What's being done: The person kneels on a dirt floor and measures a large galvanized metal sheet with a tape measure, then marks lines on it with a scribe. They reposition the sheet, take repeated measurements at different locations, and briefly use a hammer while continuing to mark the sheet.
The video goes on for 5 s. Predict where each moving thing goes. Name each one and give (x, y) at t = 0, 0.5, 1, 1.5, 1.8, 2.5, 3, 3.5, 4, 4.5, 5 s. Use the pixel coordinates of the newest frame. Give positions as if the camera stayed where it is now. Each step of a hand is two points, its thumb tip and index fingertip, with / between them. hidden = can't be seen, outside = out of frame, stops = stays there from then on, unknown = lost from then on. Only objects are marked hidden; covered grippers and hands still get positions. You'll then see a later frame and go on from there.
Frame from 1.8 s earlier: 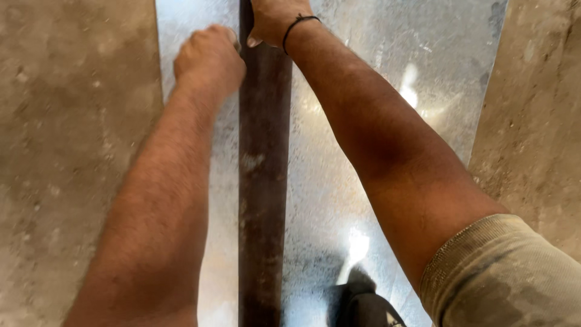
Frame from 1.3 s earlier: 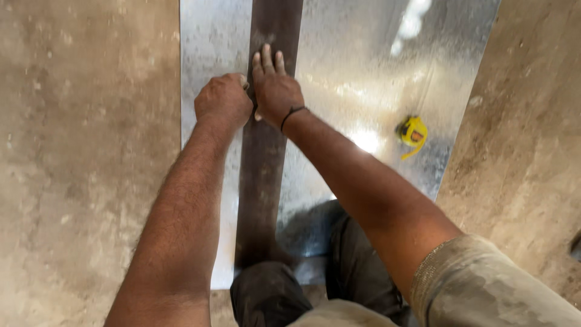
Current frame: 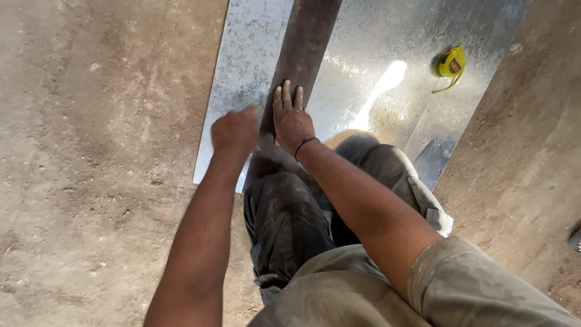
dark steel L-shaped square: (301, 59) (300, 67) (302, 59) (306, 44) outside outside outside stops
yellow tape measure: (451, 62) (451, 62) (451, 62) (451, 62) (451, 62) (460, 59) (453, 25) outside outside outside outside
thin metal scribe: (244, 181) (247, 164) (237, 184) (229, 201) (256, 172) (322, 102) (378, 43) outside outside outside outside
left hand: (254, 123)/(252, 117) (245, 169)/(245, 157) (255, 130)/(257, 126) (224, 210)/(224, 200) (312, 110)/(298, 81) (257, 72)/(236, 28) (385, 44)/(383, 46) outside outside outside outside
right hand: (278, 141)/(280, 89) (278, 141)/(280, 88) (279, 141)/(279, 89) (282, 139)/(282, 89) (396, 100)/(410, 63) (418, 111)/(435, 69) (424, 38)/(428, 29) (399, 13)/outside outside outside outside

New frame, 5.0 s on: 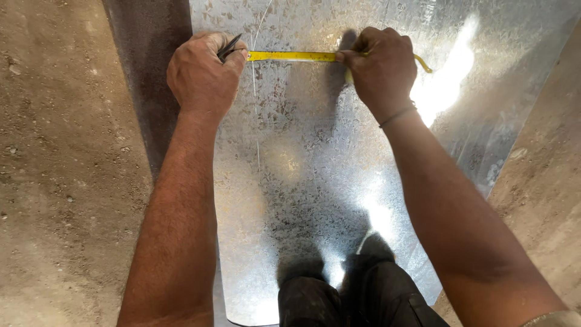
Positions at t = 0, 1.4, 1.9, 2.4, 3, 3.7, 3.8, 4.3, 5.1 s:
yellow tape measure: (356, 65) (336, 56) (335, 54) (334, 55) (337, 56) (346, 56) (385, 62) (544, 81) (527, 75)
thin metal scribe: (230, 47) (228, 43) (226, 42) (225, 41) (225, 41) (227, 44) (224, 43) (325, 31) (477, 12)
left hand: (242, 49)/(234, 47) (242, 47)/(235, 44) (241, 49)/(234, 46) (240, 51)/(234, 48) (240, 50)/(235, 48) (240, 49)/(227, 43) (240, 48)/(228, 37) (235, 42)/(231, 49) (442, 50)/(477, 21)
right hand: (338, 52)/(354, 56) (316, 48)/(331, 48) (313, 48)/(329, 48) (312, 51)/(330, 52) (313, 52)/(329, 52) (327, 51)/(342, 47) (363, 52)/(378, 51) (498, 62)/(513, 62) (494, 60)/(497, 59)

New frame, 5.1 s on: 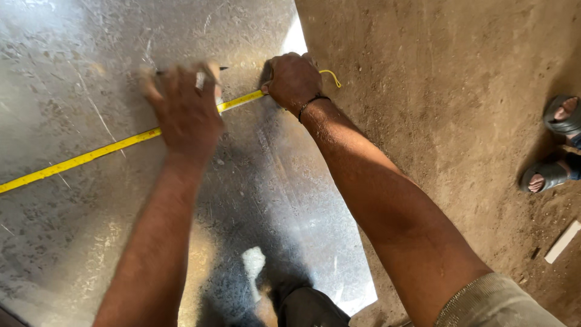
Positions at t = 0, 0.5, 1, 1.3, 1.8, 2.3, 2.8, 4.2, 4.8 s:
yellow tape measure: (283, 95) (279, 95) (261, 103) (285, 105) (284, 101) (286, 104) (289, 96) (295, 100) (294, 101)
thin metal scribe: (192, 70) (193, 69) (193, 69) (233, 66) (250, 68) (268, 70) hidden (268, 63) (271, 62)
left hand: (207, 101)/(208, 72) (269, 166)/(269, 111) (260, 170)/(269, 110) (255, 168)/(264, 115) (253, 152)/(269, 112) (251, 145)/(262, 105) (259, 115)/(235, 102) (277, 131)/(269, 114) (260, 146)/(274, 108)
right hand: (262, 88)/(266, 86) (260, 90)/(268, 83) (225, 66)/(229, 63) (238, 72)/(237, 68) (230, 47)/(238, 60) (248, 81)/(253, 77) (274, 83)/(284, 80) (252, 88)/(255, 84) (254, 77)/(256, 78)

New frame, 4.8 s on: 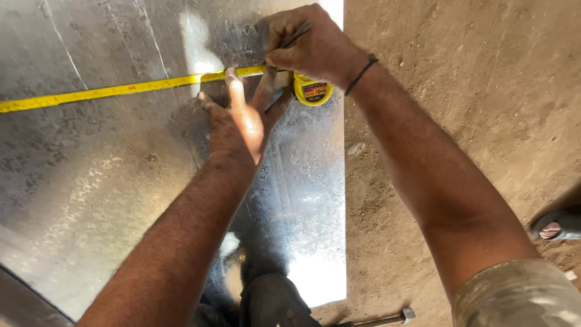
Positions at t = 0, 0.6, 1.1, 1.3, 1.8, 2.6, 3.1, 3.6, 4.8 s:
yellow tape measure: (313, 88) (312, 87) (312, 83) (306, 86) (333, 117) (372, 88) (370, 69) (381, 57) (277, 245)
thin metal scribe: (292, 38) (292, 32) hidden hidden hidden hidden hidden hidden (308, 234)
left hand: (261, 133)/(287, 91) (247, 142)/(290, 92) (264, 141)/(289, 91) (294, 132)/(303, 78) (213, 113)/(182, 85) (267, 76)/(260, 68) (259, 70)/(259, 66) (258, 69)/(262, 69) (257, 245)/(280, 228)
right hand: (271, 49)/(272, 50) (264, 62)/(269, 58) (272, 9)/outside (280, 42)/(291, 46) (324, 91)/(330, 97) (348, 61)/(357, 65) (344, 50)/(354, 51) (349, 48)/(358, 53) (356, 289)/(376, 286)

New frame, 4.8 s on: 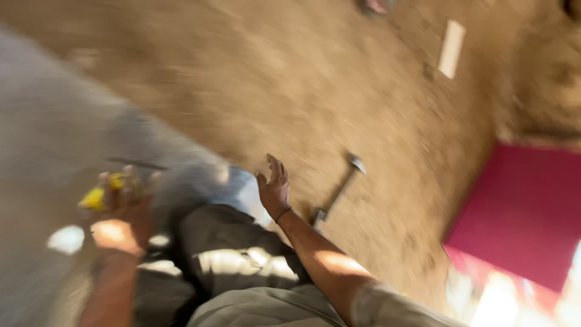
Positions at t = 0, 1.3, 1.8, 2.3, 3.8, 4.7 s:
wooden-handled hammer: hidden outside outside (18, 91) outside (19, 126)
left hand: (122, 214)/(132, 185) outside outside outside outside outside
right hand: (261, 174)/(274, 157) outside outside outside outside outside

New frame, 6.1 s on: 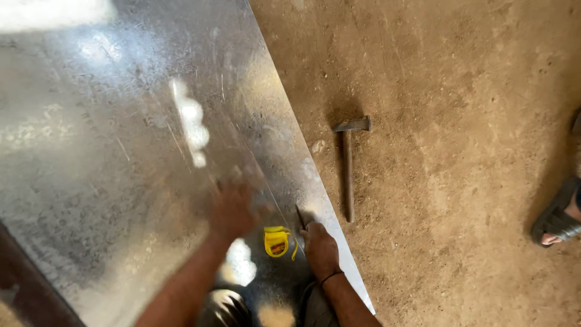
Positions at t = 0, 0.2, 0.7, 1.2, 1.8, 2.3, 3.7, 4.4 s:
yellow tape measure: (277, 242) (279, 248) (277, 240) (262, 238) outside outside outside outside
thin metal scribe: (300, 218) (305, 219) (308, 236) (309, 247) hidden hidden outside outside
left hand: (266, 208)/(254, 174) (280, 258)/(286, 236) (282, 250)/(276, 232) (270, 241)/(251, 233) outside outside outside outside
right hand: (300, 232)/(309, 228) (306, 232)/(311, 231) (297, 247)/(297, 240) (289, 248)/(300, 237) outside outside outside outside

